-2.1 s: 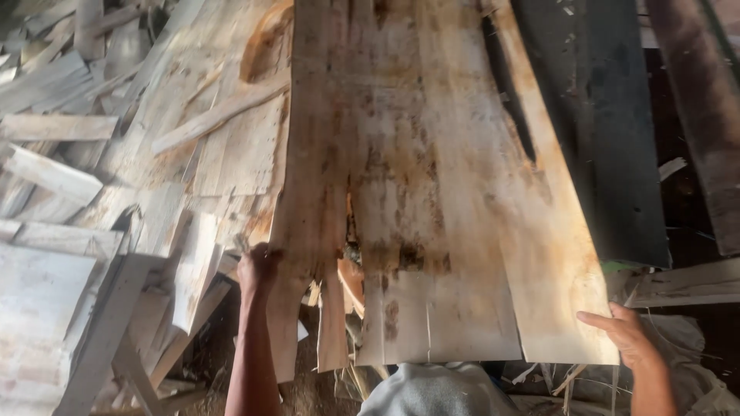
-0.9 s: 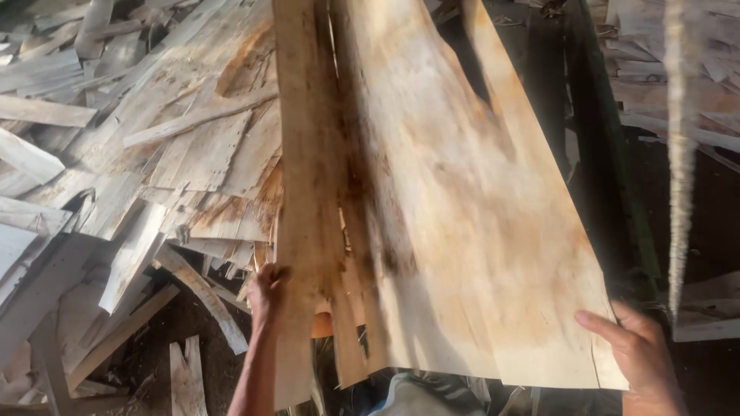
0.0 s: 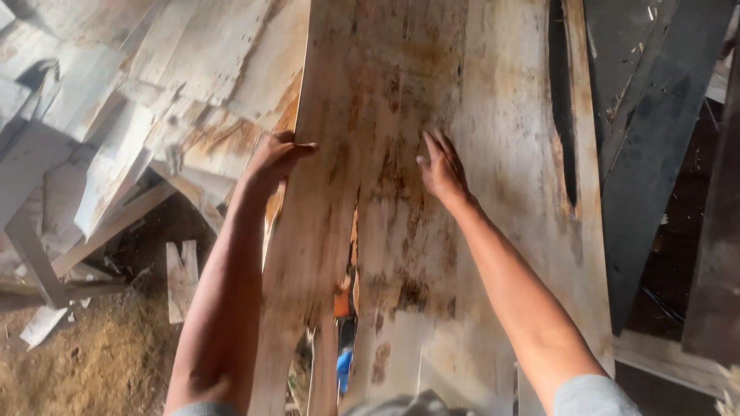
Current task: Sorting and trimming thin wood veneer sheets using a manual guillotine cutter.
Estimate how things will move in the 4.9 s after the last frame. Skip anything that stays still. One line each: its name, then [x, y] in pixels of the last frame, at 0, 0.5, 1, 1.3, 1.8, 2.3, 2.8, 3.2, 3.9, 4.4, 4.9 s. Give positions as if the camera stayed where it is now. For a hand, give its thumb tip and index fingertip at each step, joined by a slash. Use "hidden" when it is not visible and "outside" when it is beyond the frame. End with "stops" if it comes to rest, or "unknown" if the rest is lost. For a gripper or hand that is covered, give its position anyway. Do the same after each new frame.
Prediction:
large stained veneer sheet: [445, 185] [467, 197] [463, 212] [461, 216] [464, 213] [475, 211] [488, 197] [489, 187] [512, 209] [522, 206] [528, 156]
long pale veneer strip with forked end: hidden hidden hidden hidden hidden [347, 168] [326, 169] [317, 176] [329, 191] [325, 174] [277, 89]
left hand: [315, 150]/[304, 152] [327, 161]/[321, 160] [334, 167]/[329, 169] [331, 173]/[325, 176] [343, 179]/[325, 196] [297, 195]/[293, 190] [398, 245]/[382, 209] [378, 280]/[363, 253] [393, 275]/[388, 275] [373, 256]/[368, 252] [319, 198]/[317, 194]
right hand: [420, 158]/[429, 132] [421, 121]/[426, 95] [416, 131]/[419, 103] [409, 130]/[415, 106] [407, 136]/[412, 111] [416, 138]/[421, 111] [402, 191]/[428, 151] [393, 208]/[425, 165] [404, 234]/[425, 201] [402, 237]/[427, 208] [398, 250]/[430, 213]

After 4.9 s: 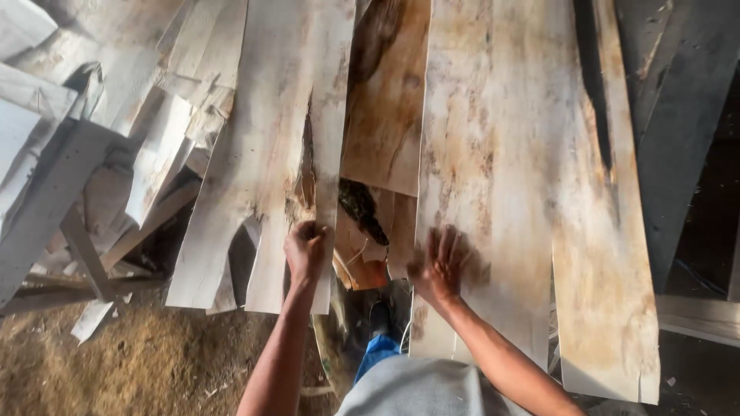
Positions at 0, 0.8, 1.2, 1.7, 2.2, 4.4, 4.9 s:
large stained veneer sheet: [526, 168] [542, 165] [529, 165] [531, 178] [605, 141] [569, 196] [606, 230]
long pale veneer strip with forked end: [277, 139] [318, 34] outside [300, 9] stops
left hand: [325, 226]/[322, 222] [336, 145]/[337, 136] [356, 57]/[353, 45] [450, 341]/[459, 341] [586, 302]/[587, 290] [454, 185]/[444, 165] [512, 274]/[521, 250]
right hand: [406, 268]/[434, 230] [429, 263]/[444, 231] [427, 281]/[440, 257] [455, 273]/[470, 249] [728, 306]/[723, 272] unknown

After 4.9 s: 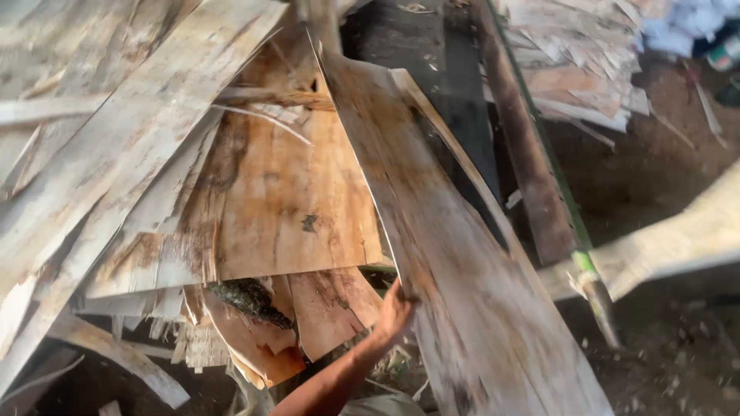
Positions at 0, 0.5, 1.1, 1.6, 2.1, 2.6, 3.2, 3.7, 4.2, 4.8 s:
large stained veneer sheet: [451, 237] [458, 240] [433, 252] [418, 232] [426, 232] [493, 223] [445, 187] [431, 190] [448, 199] [444, 191]
green guillotine blade arm with handle: [538, 156] [538, 156] [538, 156] [538, 156] [538, 156] [538, 156] [538, 156] [538, 156] [553, 162] [588, 151]
left hand: [416, 302]/[414, 278] [393, 211]/[393, 197] [326, 321]/[328, 317] [326, 342]/[324, 327] [334, 353]/[331, 358] [416, 319]/[415, 321] [356, 364]/[395, 335] [405, 335]/[407, 334] [421, 351]/[409, 339] [422, 315]/[414, 309]

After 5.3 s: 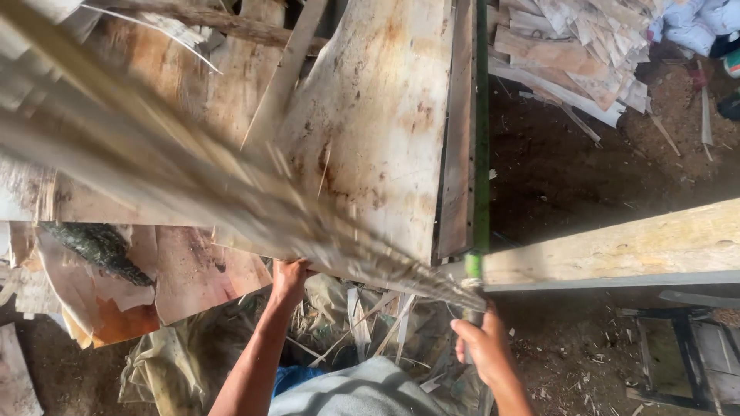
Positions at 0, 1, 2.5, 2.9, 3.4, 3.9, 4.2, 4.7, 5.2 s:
large stained veneer sheet: [358, 133] [355, 139] [346, 143] [333, 162] [320, 163] [323, 152] [327, 157] [323, 156] [349, 150]
green guillotine blade arm with handle: [468, 133] [480, 137] [484, 187] [463, 151] stops
thin veneer sliver: hidden hidden [428, 211] [421, 223] [472, 227] hidden hidden hidden hidden
left hand: [310, 251]/[311, 247] [325, 244]/[323, 237] [294, 244]/[293, 237] [276, 292]/[272, 284] [270, 301]/[271, 294] [264, 294]/[276, 293] [252, 299]/[270, 299] [230, 314]/[221, 267] [307, 295]/[318, 275]
right hand: [454, 320]/[465, 303] [490, 331]/[493, 310] [444, 332]/[455, 325] [420, 314]/[417, 306] [406, 302]/[404, 303] unknown

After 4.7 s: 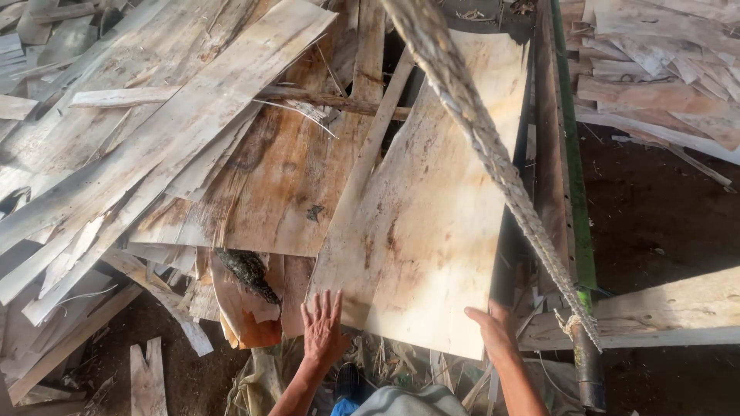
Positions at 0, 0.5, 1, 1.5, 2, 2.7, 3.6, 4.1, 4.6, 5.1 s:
large stained veneer sheet: [428, 196] [462, 186] [469, 205] [461, 209] [472, 222] [465, 233] [457, 222] [463, 205] [465, 206] [470, 193]
green guillotine blade arm with handle: [563, 168] [563, 168] [563, 168] [563, 168] [612, 180] [598, 178] [588, 174] [579, 180] [564, 194] [569, 199]
left hand: [338, 332]/[334, 288] [406, 322]/[417, 304] [346, 315]/[368, 315] [355, 290]/[360, 293] [388, 311]/[393, 283] [385, 331]/[389, 303] [371, 309]/[378, 286] [378, 295]/[381, 282] [386, 287]/[390, 269] [401, 247]/[405, 233]
right hand: [466, 308]/[471, 298] [459, 245]/[460, 231] [376, 319]/[382, 296] [535, 376]/[523, 366] [591, 372]/[587, 366] [580, 372]/[580, 361] [597, 385]/[596, 365] [571, 378]/[578, 355] [544, 375]/[553, 362] [542, 372]/[553, 357]

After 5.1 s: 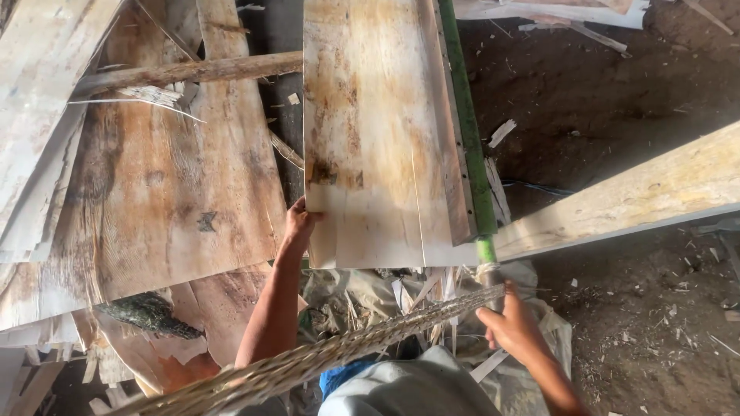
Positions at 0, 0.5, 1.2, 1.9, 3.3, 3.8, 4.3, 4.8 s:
large stained veneer sheet: [376, 127] [374, 140] [350, 161] [341, 197] [247, 241] [244, 227] [161, 250] [111, 226]
narrow veneer offcut with a long slit: hidden hidden [459, 196] [443, 235] hidden outside stops
green guillotine blade arm with handle: [462, 127] [455, 149] [465, 173] [465, 173] [465, 173] [465, 173] [465, 173] hidden
left hand: [322, 215]/[322, 197] [319, 216]/[323, 203] [290, 270]/[296, 257] [281, 286]/[285, 281] [202, 346]/[207, 327] [207, 330]/[210, 314] [162, 367]/[162, 343] outside
right hand: [480, 310]/[489, 289] [462, 313]/[475, 299] [457, 330]/[457, 317] [431, 315]/[432, 319] [516, 159]/[521, 146] [474, 158]/[474, 129] [393, 303]/[394, 290] [314, 317]/[309, 307]

